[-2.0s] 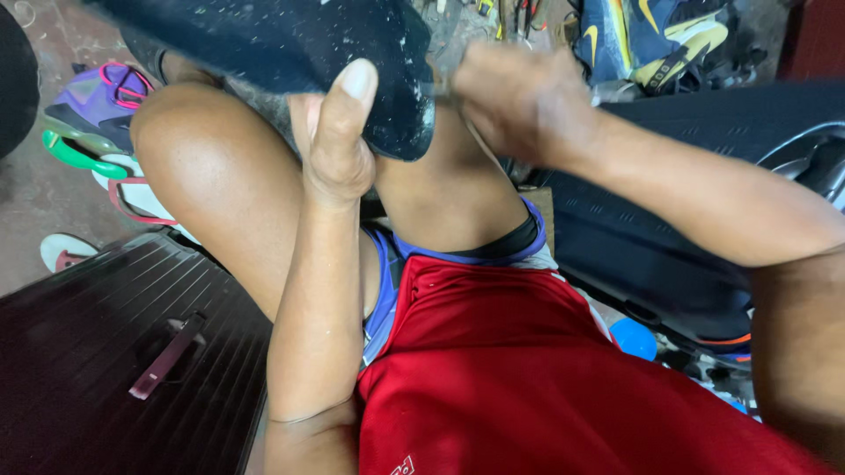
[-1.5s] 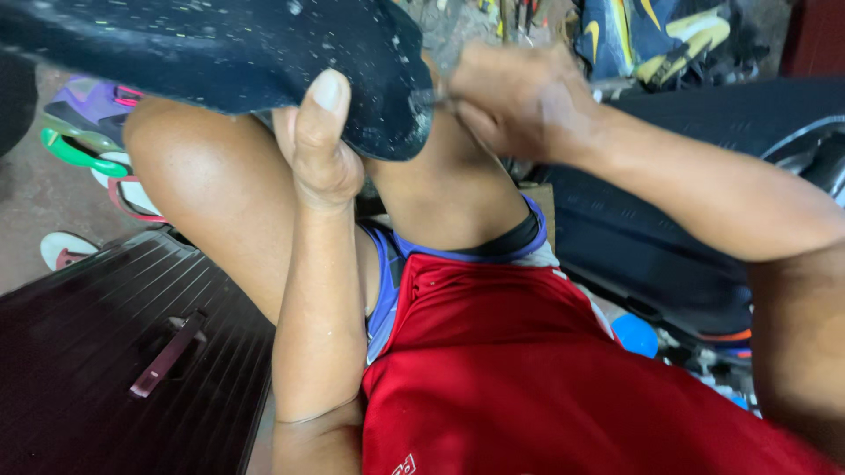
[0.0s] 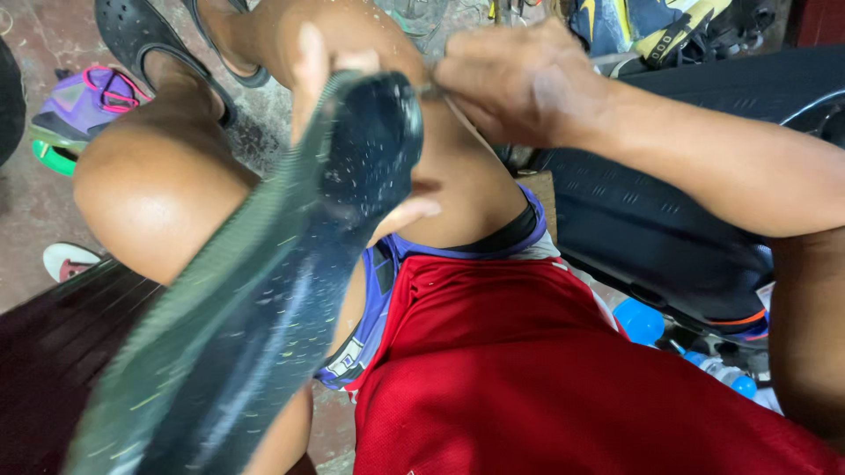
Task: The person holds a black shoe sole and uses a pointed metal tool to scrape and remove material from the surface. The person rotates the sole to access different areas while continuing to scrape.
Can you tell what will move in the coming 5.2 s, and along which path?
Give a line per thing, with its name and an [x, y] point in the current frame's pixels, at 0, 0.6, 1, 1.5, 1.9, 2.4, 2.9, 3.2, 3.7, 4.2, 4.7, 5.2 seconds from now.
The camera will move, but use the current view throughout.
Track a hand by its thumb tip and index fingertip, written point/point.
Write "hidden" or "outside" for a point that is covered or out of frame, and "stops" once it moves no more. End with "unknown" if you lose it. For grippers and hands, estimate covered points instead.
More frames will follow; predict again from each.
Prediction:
black shoe sole: [271, 290] [297, 257] [302, 262] [308, 261] [301, 259] [293, 258] [294, 253] [300, 250] [301, 257] [341, 255] [341, 248] [312, 258]
metal scissors: [442, 91] [440, 80] [439, 95] [429, 77] [443, 93] [440, 88] [441, 76] [444, 78] [444, 101] [458, 101] [456, 108] [492, 47]
left hand: [448, 165]/[359, 6] [453, 164]/[355, 11] [445, 147]/outside [456, 150]/outside [449, 152]/[327, 0] [436, 172]/[308, 32] [437, 178]/[310, 40] [437, 177]/[314, 29] [442, 179]/[317, 32] [441, 168]/[314, 32] [438, 163]/[314, 30] [431, 157]/[324, 33]
right hand: [457, 96]/[467, 86] [445, 95]/[448, 81] [443, 98]/[443, 84] [425, 95]/[434, 71] [428, 97]/[430, 77] [435, 98]/[441, 76] [430, 95]/[441, 73] [440, 94]/[446, 73] [433, 113]/[450, 90] [442, 109]/[452, 94] [450, 113]/[453, 98] [442, 78]/[446, 55]

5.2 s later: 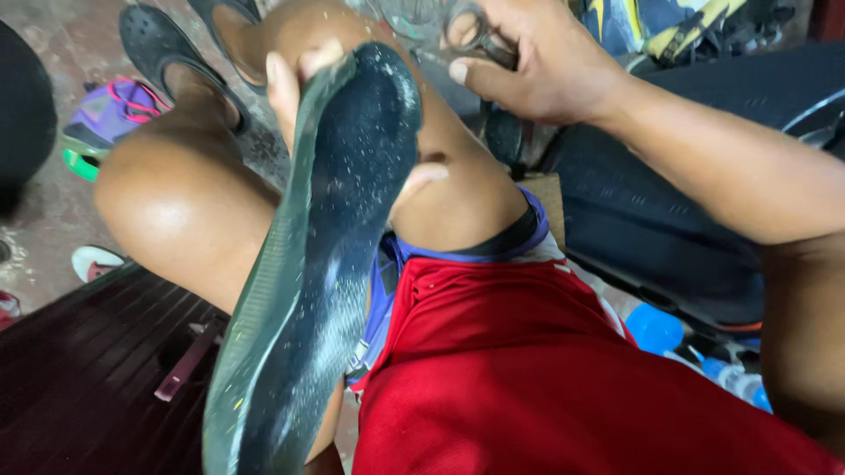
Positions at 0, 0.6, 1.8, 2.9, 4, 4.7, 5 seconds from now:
black shoe sole: [317, 264] [392, 183] [352, 138] [270, 89] [328, 115] [385, 129] [395, 143]
metal scissors: [486, 46] outside outside [486, 57] [417, 153] [406, 107] [418, 118]
left hand: [431, 159]/[318, 43] [401, 142]/[334, 56] [294, 24]/outside [119, 35]/outside [164, 61]/[174, 42] [294, 73]/[279, 70] [327, 81]/[314, 88]
right hand: [437, 80]/[440, 56] [442, 13]/outside [417, 8]/outside [452, 75]/[465, 51] [428, 159]/[416, 132] [398, 120]/[402, 93] [415, 130]/[418, 104]

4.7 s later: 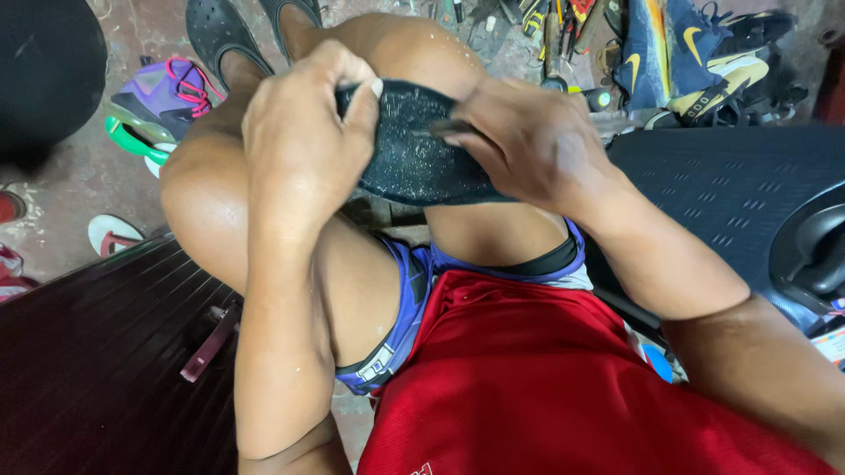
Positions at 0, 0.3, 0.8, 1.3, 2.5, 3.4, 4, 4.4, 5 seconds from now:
black shoe sole: [442, 148] [450, 161] [444, 159] [443, 162] [441, 170] [440, 180] [451, 183] [449, 172] [450, 174]
metal scissors: [465, 131] [472, 141] [479, 115] [468, 109] [442, 120] [430, 134] [435, 161] [436, 122] [431, 133]
left hand: [371, 87]/[358, 83] [400, 99]/[385, 103] [386, 89]/[369, 123] [383, 94]/[376, 127] [396, 96]/[377, 149] [403, 96]/[387, 148] [409, 99]/[391, 148] [407, 97]/[387, 149] [407, 99]/[384, 148]
right hand: [455, 141]/[464, 119] [466, 151]/[475, 130] [462, 120]/[473, 104] [454, 125]/[469, 107] [442, 132]/[449, 110] [436, 137]/[444, 115] [450, 164]/[450, 141] [446, 136]/[454, 116] [442, 137]/[442, 117]

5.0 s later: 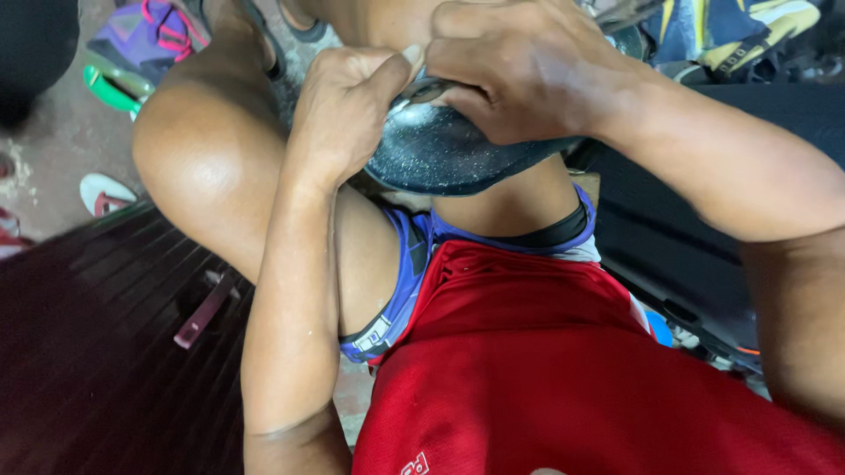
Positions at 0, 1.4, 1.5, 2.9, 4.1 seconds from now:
black shoe sole: [456, 139] [448, 138] [452, 147] [431, 133] [438, 139]
metal scissors: [436, 90] [420, 93] [425, 121] [430, 100] [431, 86]
left hand: [410, 51]/[384, 108] [407, 43]/[384, 100] [411, 39]/[388, 99] [350, 93]/[367, 111] [363, 69]/[372, 120]
right hand: [448, 95]/[447, 71] [431, 103]/[438, 87] [441, 123]/[444, 104] [433, 111]/[440, 89] [435, 96]/[439, 76]

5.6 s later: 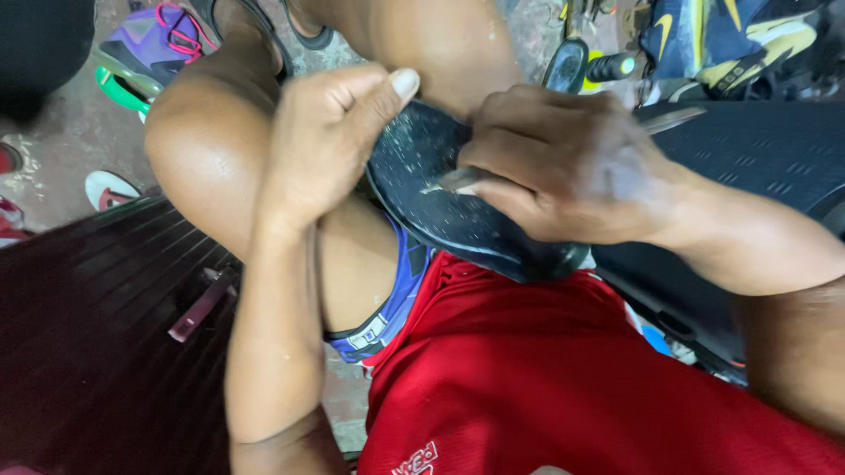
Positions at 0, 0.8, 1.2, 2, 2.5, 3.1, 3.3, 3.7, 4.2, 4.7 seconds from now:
black shoe sole: [469, 205] [483, 191] [475, 193] [478, 203] [484, 205] [489, 211] [485, 208] [487, 211] [488, 208] [494, 201]
metal scissors: [473, 178] [476, 126] [474, 123] [455, 114] [447, 108] [436, 125] [436, 114] [451, 130] [448, 109] [490, 130]
left hand: [416, 78]/[374, 127] [389, 60]/[375, 99] [389, 73]/[372, 121] [395, 82]/[384, 131] [405, 87]/[394, 132] [410, 89]/[393, 128] [406, 88]/[395, 128] [402, 89]/[393, 132] [406, 87]/[391, 130] [408, 96]/[403, 114]
right hand: [471, 184]/[482, 157] [467, 140]/[476, 123] [472, 129]/[481, 112] [438, 127]/[462, 117] [451, 124]/[471, 109] [455, 130]/[465, 103] [457, 135]/[463, 112] [453, 136]/[470, 117] [468, 119]/[479, 110] [472, 154]/[478, 119]

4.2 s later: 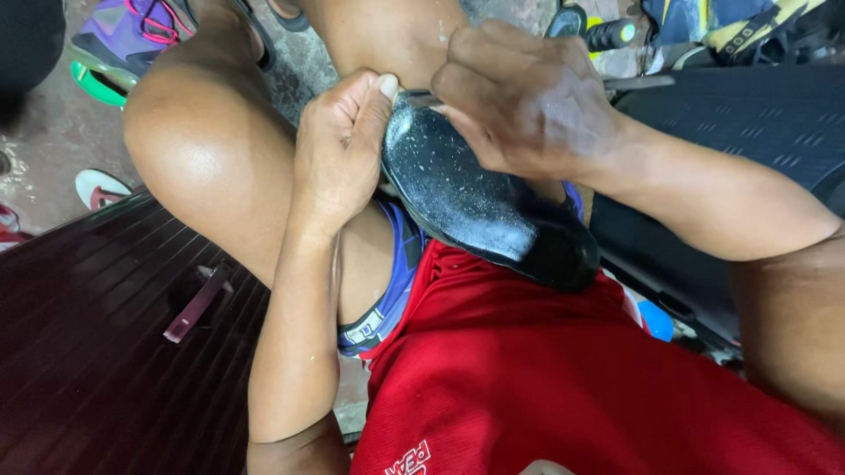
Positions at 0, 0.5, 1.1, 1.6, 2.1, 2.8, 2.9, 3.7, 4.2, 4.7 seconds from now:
black shoe sole: [481, 198] [486, 190] [464, 183] [451, 177] [457, 184] [466, 194] stops
metal scissors: [433, 99] [476, 118] [450, 94] [447, 66] [440, 92] [436, 104] [438, 112] [433, 122] [446, 89] [448, 75]
left hand: [391, 79]/[379, 123] [393, 89]/[391, 107] [362, 87]/[381, 109] [365, 65]/[377, 105] [373, 71]/[385, 111] [397, 72]/[400, 118] [399, 72]/[402, 118] [395, 73]/[398, 119] [385, 75]/[397, 120] [381, 75]/[395, 115]
right hand: [453, 108]/[463, 98] [459, 143]/[463, 108] [447, 104]/[448, 81] [433, 83]/[444, 69] [440, 96]/[457, 87] [447, 97]/[463, 91] [460, 107]/[468, 96] [454, 119]/[474, 107] [464, 97]/[470, 79] [447, 94]/[464, 72]

